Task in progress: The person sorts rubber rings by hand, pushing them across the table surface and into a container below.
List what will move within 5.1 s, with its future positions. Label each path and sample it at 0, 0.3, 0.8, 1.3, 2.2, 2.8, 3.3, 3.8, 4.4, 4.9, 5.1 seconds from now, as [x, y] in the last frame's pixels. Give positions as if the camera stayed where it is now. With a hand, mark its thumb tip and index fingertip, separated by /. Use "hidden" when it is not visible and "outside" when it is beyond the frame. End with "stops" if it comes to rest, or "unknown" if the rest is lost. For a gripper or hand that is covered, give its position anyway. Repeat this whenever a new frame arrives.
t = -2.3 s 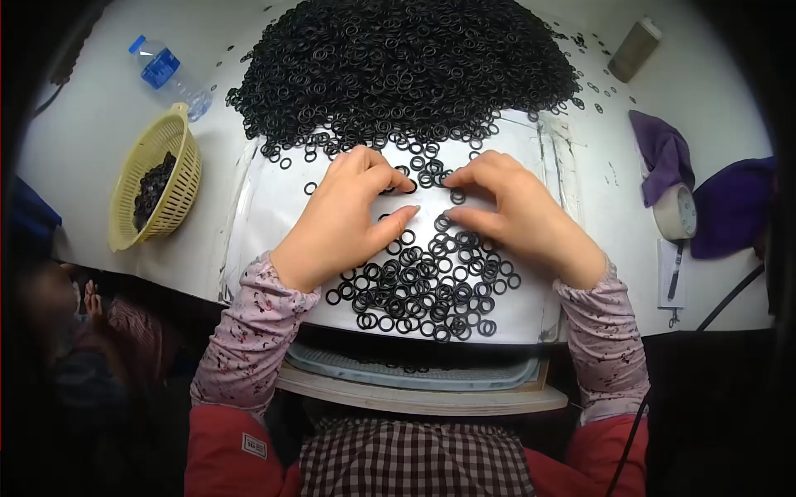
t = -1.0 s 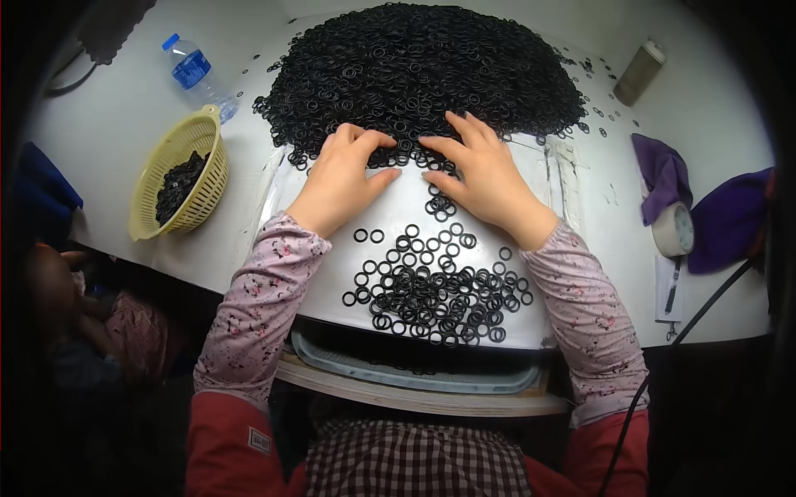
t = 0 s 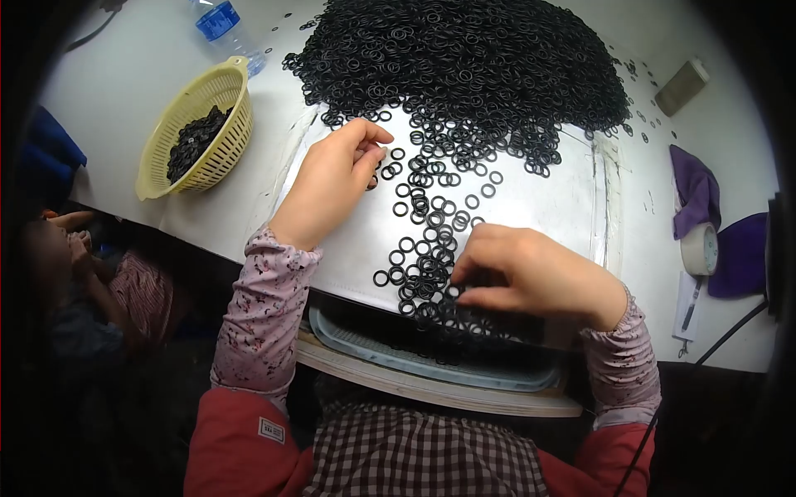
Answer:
bunch of black rubber rings: [433, 242] [431, 207] [430, 172] [434, 197] [472, 239] [480, 193] [463, 234] [453, 266] [483, 197] [489, 198] [489, 204]
left hand: [381, 152]/[385, 143] [389, 160]/[385, 156] [411, 168]/[408, 161] [404, 165]/[398, 165] [443, 252]/[464, 239] [451, 191]/[452, 177] [409, 151]/[406, 143] [436, 265]/[432, 249] [459, 243]/[480, 205] [462, 168]/[468, 140] [488, 184]/[492, 154]
right hand: [468, 300]/[467, 282] [437, 237]/[434, 204] [460, 183]/[461, 166] [482, 190]/[484, 178] [491, 185]/[486, 169] [503, 179]/[498, 171] [498, 249]/[504, 227] [481, 271]/[478, 244] [508, 185]/[515, 143] [516, 174]/[502, 155] [530, 172]/[526, 167]

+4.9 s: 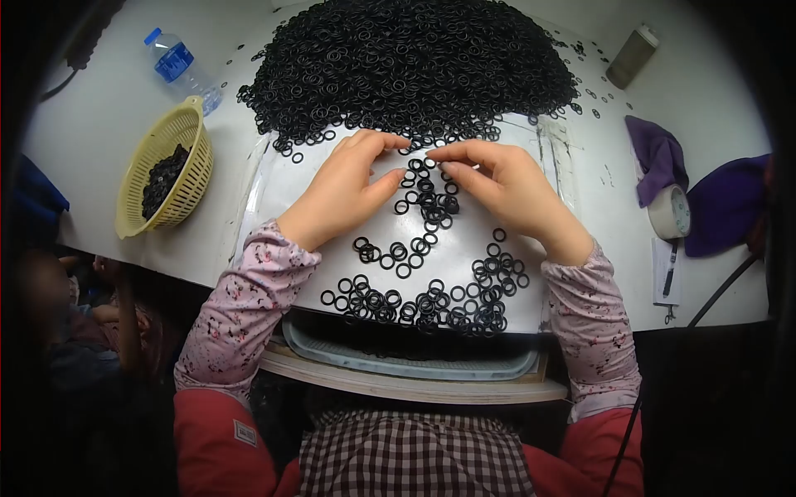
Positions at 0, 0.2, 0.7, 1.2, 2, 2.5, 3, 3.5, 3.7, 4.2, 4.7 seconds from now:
bunch of black rubber rings: [429, 196] [431, 202] [427, 207] [419, 231] [433, 234] [426, 147] [406, 169] [411, 180] [416, 201] [389, 255] [378, 193]
left hand: [400, 172]/[404, 145] [427, 184]/[429, 155] [396, 167]/[391, 157] [384, 147]/[384, 135] [431, 221]/[435, 219] [402, 152]/[408, 131] [370, 164]/[371, 151] [382, 183]/[386, 166] [361, 164]/[361, 145] [374, 173]/[370, 152] [356, 153]/[351, 135]
right hand: [450, 169]/[437, 154] [465, 166]/[462, 161] [470, 216]/[469, 210] [446, 260]/[450, 245] [445, 209]/[444, 208] [443, 151]/[441, 141] [443, 187]/[448, 174] [430, 193]/[439, 179] [445, 202]/[453, 194] [428, 306]/[421, 287] [417, 193]/[424, 184]

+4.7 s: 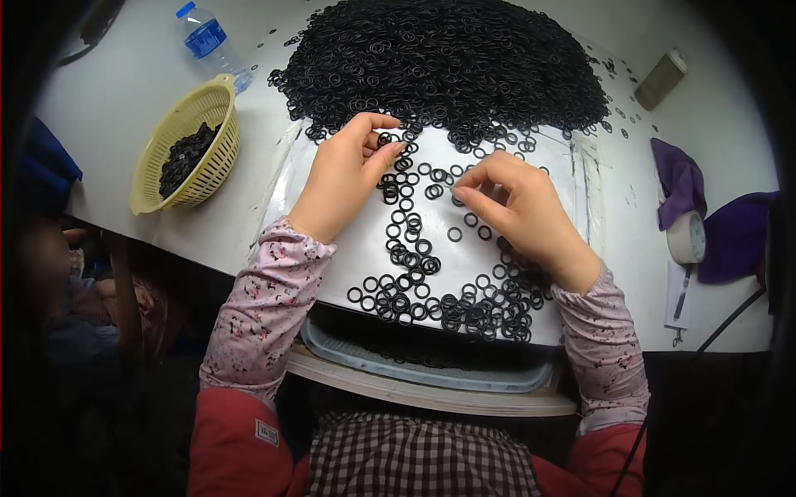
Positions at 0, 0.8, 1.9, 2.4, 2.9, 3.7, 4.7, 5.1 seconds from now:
bunch of black rubber rings: [417, 193] [390, 275] [466, 180] [471, 189] [466, 200] [453, 207] [439, 183] [453, 219]
left hand: [396, 149]/[391, 130] [380, 156]/[386, 129] [435, 182]/[430, 172] [415, 162]/[423, 163] [405, 150]/[415, 145] [427, 206]/[411, 190] [412, 163]/[404, 161] [413, 141]/[400, 136]
right hand: [458, 197]/[464, 188] [415, 327]/[414, 312] [503, 180]/[500, 169] [490, 200]/[494, 193] [471, 167]/[472, 162] [474, 216]/[481, 205] [451, 203]/[451, 196] [452, 202]/[466, 201]

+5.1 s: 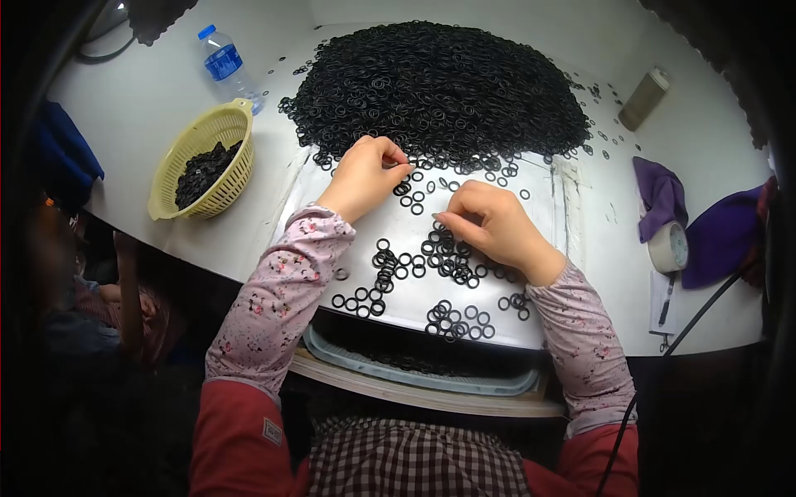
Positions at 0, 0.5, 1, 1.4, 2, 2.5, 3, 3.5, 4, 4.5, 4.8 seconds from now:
bunch of black rubber rings: [442, 236] [430, 188] [441, 184] [442, 229] [434, 278] [447, 164] [462, 168] [450, 178] [449, 206] [446, 220] [441, 250]
left hand: [407, 168]/[396, 163] [342, 163]/[338, 156] [399, 178]/[387, 165] [391, 178]/[385, 166] [424, 219]/[435, 202] [422, 176]/[396, 133] [466, 202]/[458, 135] [421, 168]/[413, 136] [402, 195]/[392, 186] [413, 197]/[413, 187] [392, 184]/[391, 180]
right hand: [440, 221]/[452, 220] [472, 189]/[465, 172] [486, 182]/[485, 176] [473, 216]/[474, 207] [447, 269]/[443, 257] [485, 145]/[514, 109] [475, 186]/[486, 155] [475, 170]/[485, 155] [497, 194]/[495, 183] [483, 218]/[477, 210] [479, 271]/[481, 246]

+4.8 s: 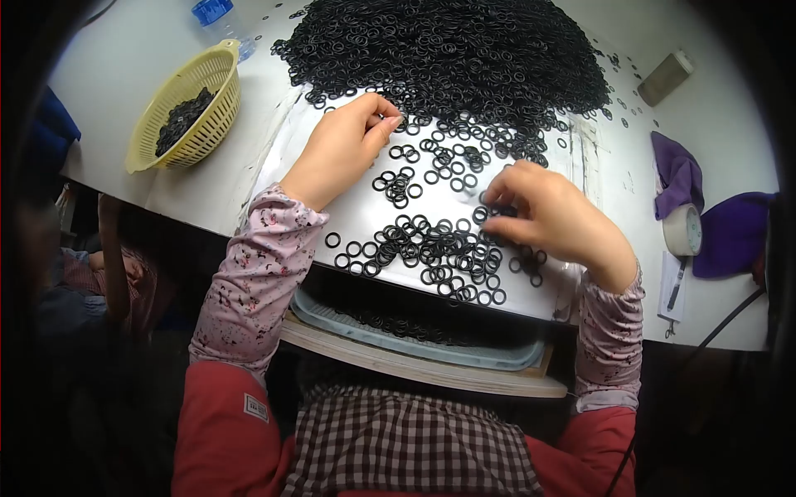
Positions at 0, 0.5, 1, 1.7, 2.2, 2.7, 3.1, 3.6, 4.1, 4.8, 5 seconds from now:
bunch of black rubber rings: [448, 199] [419, 236] [450, 183] [471, 194] [457, 213] [457, 239] [475, 239] [492, 160] [480, 172] [467, 183] [467, 177]
left hand: [393, 122]/[392, 119] [397, 123]/[390, 128] [442, 167]/[433, 163] [469, 196]/[468, 175] [424, 160]/[420, 153] [432, 229]/[438, 220] [463, 239]/[464, 221] [454, 157]/[471, 139] [435, 152]/[439, 136] [418, 153]/[432, 137] [438, 181]/[459, 157]
right hand: [491, 226]/[493, 198] [437, 254]/[434, 222] [467, 189]/[464, 174] [498, 142]/[492, 130] [494, 229]/[492, 211] [485, 266]/[487, 253] [495, 206]/[495, 196] [507, 156]/[498, 143] [518, 162]/[515, 155] [494, 186]/[513, 192] [499, 157]/[502, 147]

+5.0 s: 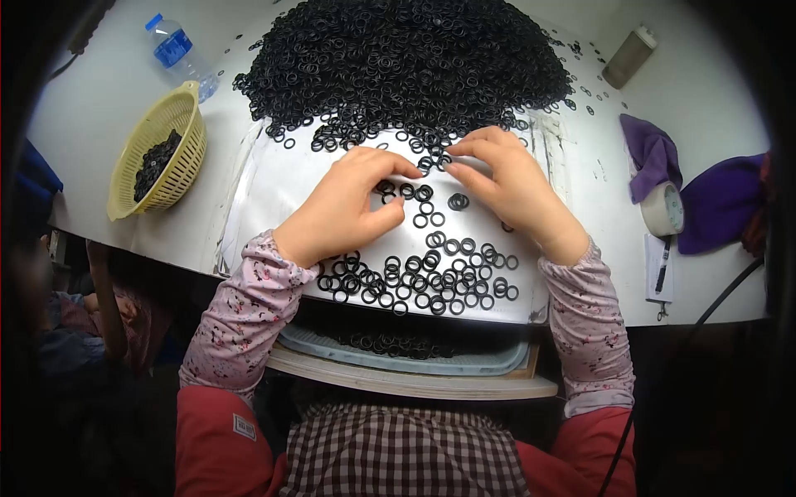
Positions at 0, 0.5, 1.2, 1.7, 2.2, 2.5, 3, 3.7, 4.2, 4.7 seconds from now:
bunch of black rubber rings: [423, 193] [425, 169] [427, 181] [427, 177] [434, 197] [446, 177] [455, 155] [416, 154] [428, 156] [443, 171]
left hand: [394, 201]/[412, 174] [404, 165]/[414, 139] [387, 159]/[386, 157] [405, 191]/[409, 173] [404, 173]/[416, 151] [417, 198]/[430, 183] [429, 152]/[443, 130] [387, 141]/[394, 141] [416, 174]/[409, 161] [398, 147]/[397, 142]
right hand: [453, 168]/[457, 156] [443, 172]/[436, 159] [451, 226]/[452, 213] [436, 209]/[439, 201] [465, 134]/[465, 114] [461, 138]/[455, 125] [477, 130]/[469, 126] [442, 187]/[445, 168] [453, 162]/[450, 148] [477, 143]/[479, 141]

